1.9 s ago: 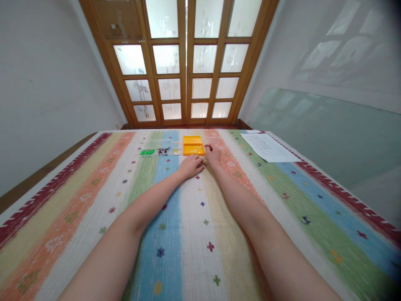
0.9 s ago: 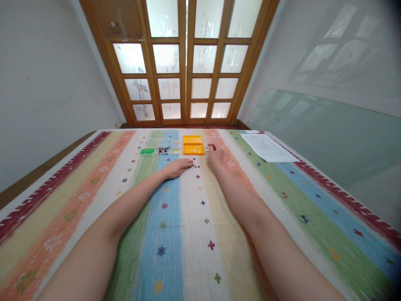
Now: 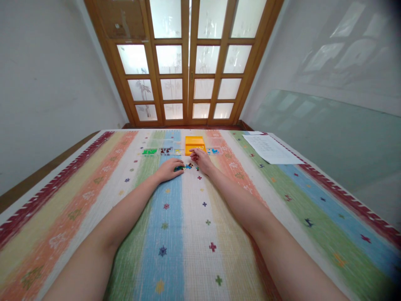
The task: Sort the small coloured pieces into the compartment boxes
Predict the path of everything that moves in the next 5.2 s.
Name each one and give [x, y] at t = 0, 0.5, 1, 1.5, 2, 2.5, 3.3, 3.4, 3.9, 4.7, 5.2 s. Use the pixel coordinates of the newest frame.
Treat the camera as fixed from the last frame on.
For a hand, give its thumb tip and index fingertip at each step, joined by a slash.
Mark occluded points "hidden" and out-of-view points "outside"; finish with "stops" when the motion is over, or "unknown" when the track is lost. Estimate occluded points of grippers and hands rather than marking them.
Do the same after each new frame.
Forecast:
small green piece: hidden [181, 165] [176, 158] [153, 150] hidden hidden hidden hidden hidden hidden hidden
left hand: [183, 172]/[186, 168] [180, 168]/[183, 168] [176, 161]/[178, 159] [152, 151]/[154, 148] [151, 153]/[152, 147] [176, 165]/[179, 165] [177, 168]/[181, 166] [177, 168]/[181, 166] [176, 166]/[181, 166] [161, 155]/[163, 148] [165, 159]/[169, 152]

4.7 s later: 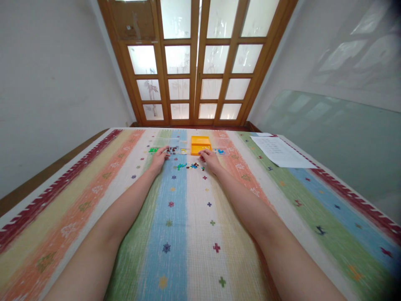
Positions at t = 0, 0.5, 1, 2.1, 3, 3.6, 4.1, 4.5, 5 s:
small green piece: hidden hidden hidden [183, 164] [170, 152] [156, 149] hidden hidden hidden
left hand: [167, 154]/[169, 147] [171, 157]/[175, 151] [177, 167]/[180, 166] [181, 166]/[184, 165] [171, 153]/[172, 152] [158, 150]/[158, 148] [156, 150]/[157, 147] [160, 152]/[163, 149] [178, 164]/[183, 164]

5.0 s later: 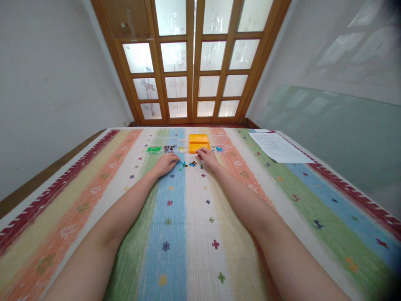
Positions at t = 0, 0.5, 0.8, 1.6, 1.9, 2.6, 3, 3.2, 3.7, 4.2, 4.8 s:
small green piece: hidden [179, 162] [178, 160] [155, 149] hidden hidden hidden hidden hidden hidden hidden
small blue piece: hidden hidden hidden [190, 162] [191, 159] [199, 150] [216, 144] [220, 144] hidden hidden hidden
left hand: [177, 162]/[181, 162] [177, 163]/[183, 163] [176, 161]/[181, 161] [153, 153]/[156, 149] [153, 153]/[157, 149] [161, 153]/[165, 149] [176, 160]/[180, 160] [180, 163]/[185, 163] [187, 169]/[192, 169] [189, 170]/[193, 169] [182, 166]/[188, 166]
right hand: [198, 152]/[197, 154] [198, 152]/[197, 155] [197, 156]/[195, 157] [191, 164]/[190, 165] [192, 161]/[192, 162] [200, 151]/[198, 151] [218, 144]/[216, 144] [221, 143]/[220, 144] [219, 146]/[216, 144] [205, 150]/[201, 149] [192, 166]/[192, 166]

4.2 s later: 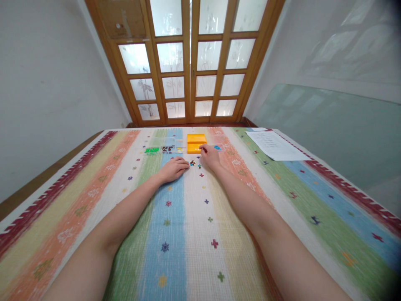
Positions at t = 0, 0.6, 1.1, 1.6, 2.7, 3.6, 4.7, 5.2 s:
small white piece: hidden [189, 164] [188, 163] [202, 146] hidden hidden hidden hidden
left hand: [187, 170]/[192, 169] [181, 167]/[186, 166] [181, 167]/[185, 166] [182, 168]/[186, 168] [177, 163]/[181, 163] [180, 166]/[184, 163] [180, 168]/[187, 167] [180, 167]/[188, 165]
right hand: [203, 150]/[199, 149] [190, 166]/[190, 167] [190, 164]/[189, 164] [204, 149]/[201, 147] [187, 162]/[185, 164] [197, 151]/[193, 151] stops

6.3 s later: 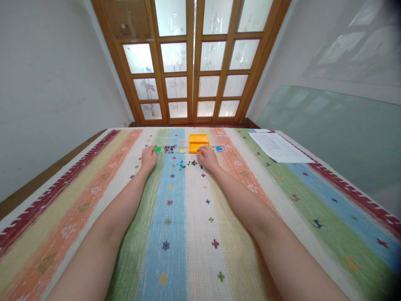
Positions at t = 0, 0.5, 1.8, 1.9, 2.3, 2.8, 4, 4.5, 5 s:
small green piece: hidden hidden hidden hidden [187, 166] [187, 166] [150, 147] hidden hidden
left hand: [154, 152]/[157, 147] [168, 156]/[172, 153] [184, 168]/[189, 167] [184, 168]/[189, 166] [185, 169]/[190, 167] [185, 169]/[190, 167] [147, 151]/[151, 146] [155, 152]/[159, 147] [175, 161]/[180, 160]
right hand: [200, 153]/[196, 152] [195, 162]/[192, 163] [193, 160]/[191, 161] [193, 160]/[191, 161] [193, 159]/[191, 161] [193, 160]/[191, 161] [193, 160]/[191, 161] [195, 161]/[192, 162] [194, 164]/[190, 163]

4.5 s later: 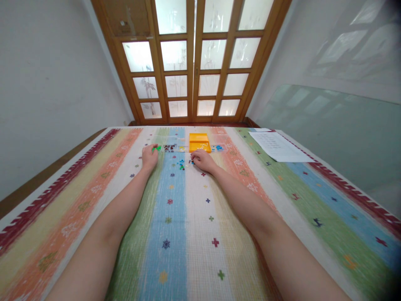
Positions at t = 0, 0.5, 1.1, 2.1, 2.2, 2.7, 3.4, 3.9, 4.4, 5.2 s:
small white piece: hidden hidden hidden hidden hidden hidden [189, 164] [189, 161] [208, 145] hidden
left hand: [155, 151]/[159, 146] [176, 160]/[180, 159] [178, 162]/[183, 161] [187, 167]/[191, 164] [187, 166]/[190, 163] [171, 152]/[174, 149] [164, 152]/[168, 147] [170, 155]/[174, 150] [174, 158]/[178, 152] [174, 159]/[178, 152]
right hand: [195, 160]/[192, 161] [194, 163]/[190, 162] [195, 164]/[193, 163] [217, 145]/[216, 144] [213, 145]/[212, 144] [205, 149]/[203, 150] [190, 165]/[190, 165] [191, 160]/[190, 162] [210, 146]/[207, 144] [200, 160]/[199, 161]

